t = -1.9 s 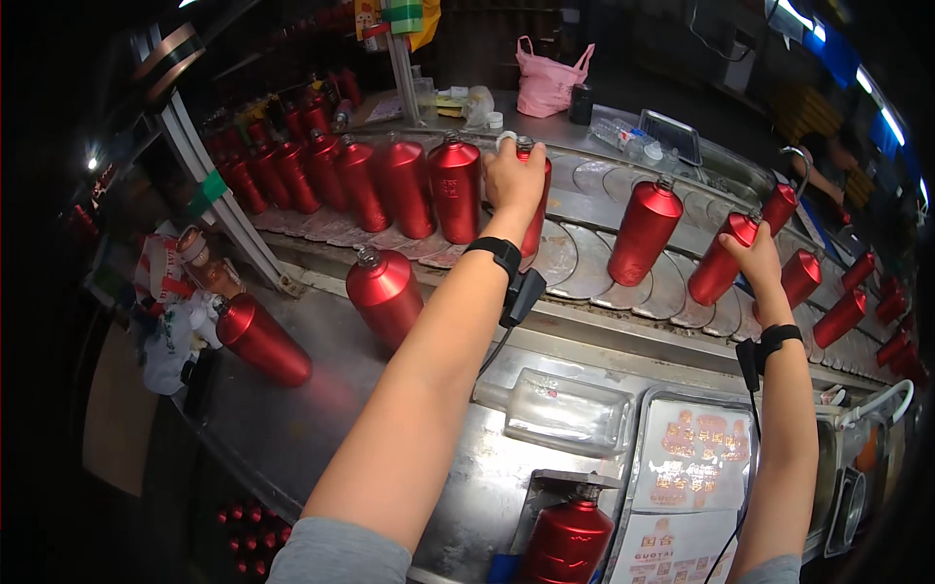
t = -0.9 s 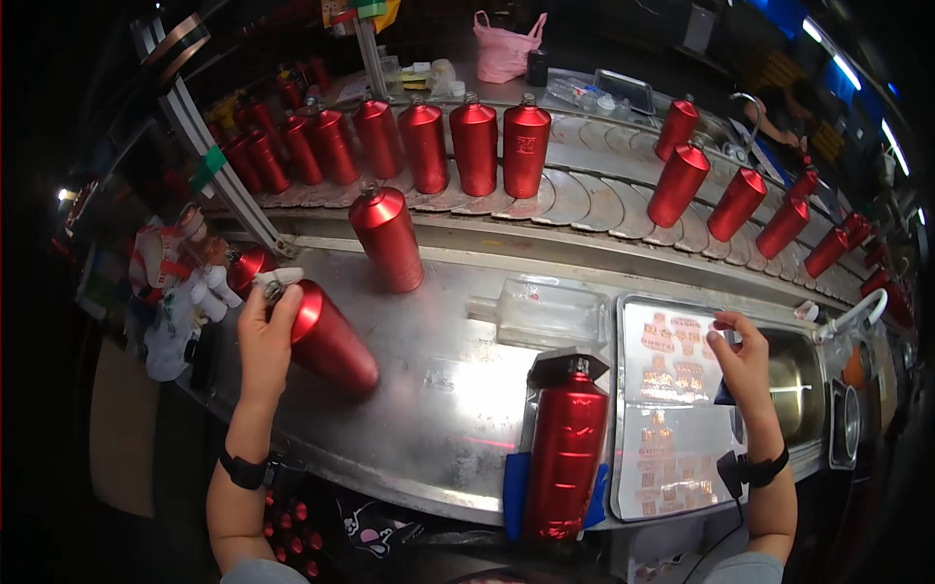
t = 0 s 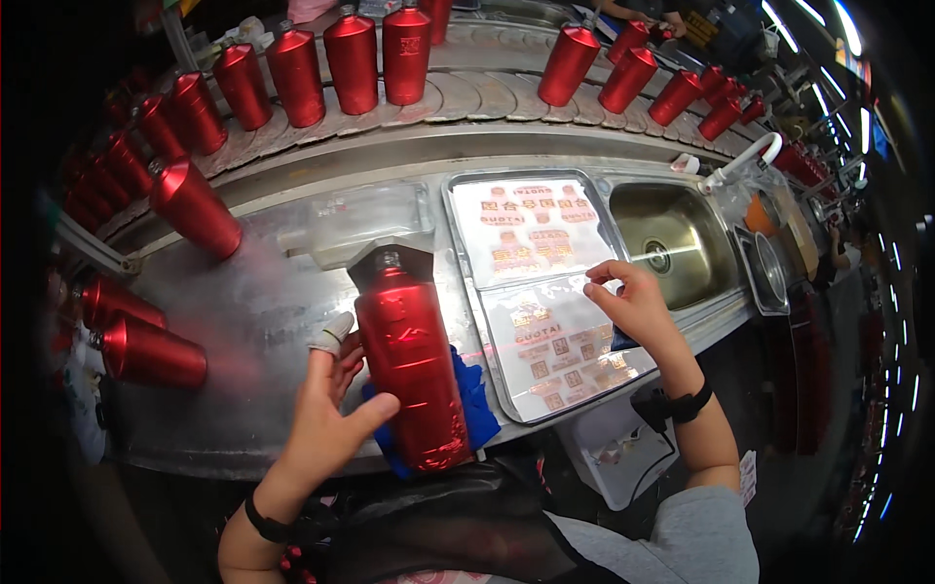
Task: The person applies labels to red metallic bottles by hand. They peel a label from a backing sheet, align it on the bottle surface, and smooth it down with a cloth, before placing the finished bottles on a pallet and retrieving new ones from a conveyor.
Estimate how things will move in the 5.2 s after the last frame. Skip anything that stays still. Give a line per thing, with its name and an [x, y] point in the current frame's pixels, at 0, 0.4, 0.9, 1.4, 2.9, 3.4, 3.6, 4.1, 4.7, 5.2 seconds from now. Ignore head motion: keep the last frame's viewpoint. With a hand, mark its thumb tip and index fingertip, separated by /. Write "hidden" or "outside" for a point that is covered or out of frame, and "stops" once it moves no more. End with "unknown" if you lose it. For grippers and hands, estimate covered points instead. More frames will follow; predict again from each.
clear label with gold lettering: [535, 324] [535, 324] [537, 321] [535, 319] [652, 252] [429, 355] [389, 326] [387, 323] [401, 323] [402, 324]
small dark blue squeegee: [624, 339] [634, 306] [581, 331] [579, 320] [680, 292] [545, 369] [484, 339] [463, 334] [486, 350] hidden
left hand: [391, 399]/[348, 315] [429, 398]/[362, 309] [428, 397]/[363, 309] [425, 392]/[366, 310] [427, 376]/[366, 302] [377, 343]/[355, 294] [379, 340]/[358, 291] [400, 349]/[360, 294] [382, 344]/[363, 298] [385, 344]/[367, 300]
right hand: [593, 288]/[595, 274] [599, 266]/[602, 255] [539, 299]/[543, 287] [534, 298]/[541, 283] [665, 249]/[669, 250] [468, 331]/[475, 318] [408, 293]/[416, 284] [398, 293]/[408, 284] [430, 286]/[434, 278] [420, 346]/[442, 293]

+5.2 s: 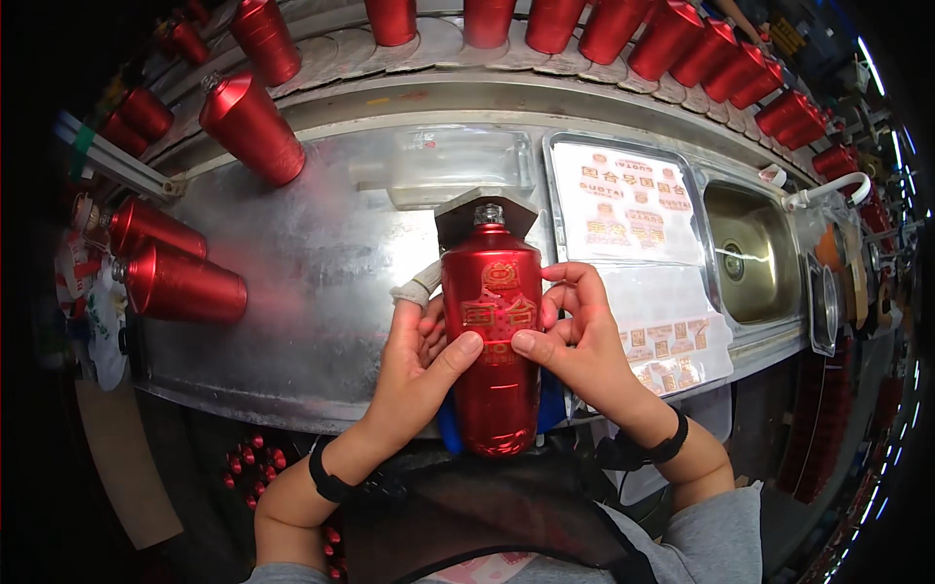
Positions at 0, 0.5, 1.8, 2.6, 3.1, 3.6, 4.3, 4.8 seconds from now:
left hand: [476, 337]/[451, 268] [471, 337]/[447, 265] [471, 305]/[457, 256] [487, 309]/[450, 245] [487, 283]/[462, 233] [490, 281]/[466, 232] [491, 280]/[476, 231] [497, 275]/[483, 228]
right hand: [513, 340]/[543, 276] [515, 333]/[543, 272] [523, 299]/[543, 261] [501, 281]/[528, 248] [509, 270]/[525, 248] [514, 286]/[526, 254] [507, 292]/[526, 254] [517, 280]/[528, 248]

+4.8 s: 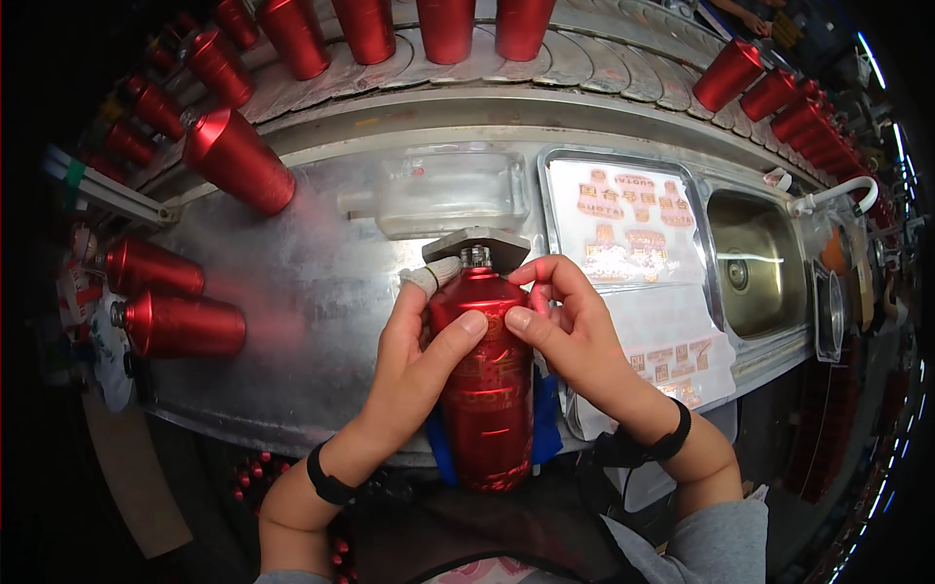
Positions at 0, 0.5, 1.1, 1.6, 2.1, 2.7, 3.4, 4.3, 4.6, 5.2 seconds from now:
left hand: [479, 317]/[466, 265] [459, 345]/[437, 283] [460, 367]/[430, 293] [480, 366]/[423, 282] [491, 365]/[428, 282] [490, 364]/[430, 281] [491, 361]/[430, 281] [497, 372]/[427, 283] [490, 371]/[433, 280] [470, 359]/[430, 283]
right hand: [501, 320]/[514, 283] [528, 325]/[521, 301] [511, 361]/[516, 313] [506, 359]/[516, 311] [518, 350]/[514, 315] [502, 356]/[513, 314] stops

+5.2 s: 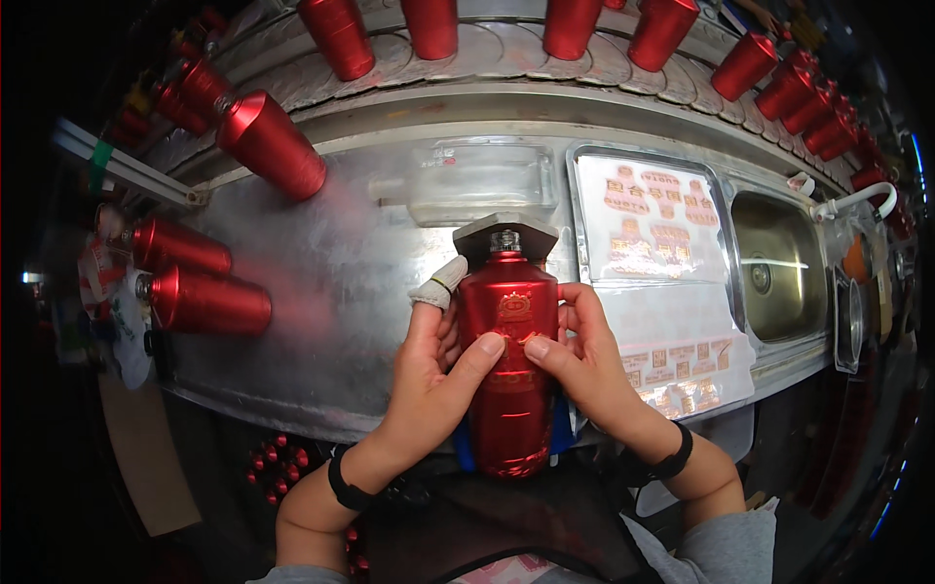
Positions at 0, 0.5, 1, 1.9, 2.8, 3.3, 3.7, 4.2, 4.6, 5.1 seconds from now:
left hand: [496, 336]/[459, 264] [511, 350]/[463, 265] [487, 335]/[456, 265] [485, 332]/[465, 264] [499, 374]/[468, 300] [517, 373]/[470, 295] [514, 370]/[472, 294] [503, 380]/[464, 300] [478, 371]/[455, 301] [482, 375]/[453, 305]
right hand: [526, 342]/[541, 293] [526, 343]/[545, 291] [524, 344]/[547, 292] [512, 338]/[545, 282] [524, 376]/[546, 316] [525, 376]/[546, 316] [533, 369]/[546, 315] [547, 367]/[548, 316] [555, 361]/[540, 322] [523, 382]/[536, 329]

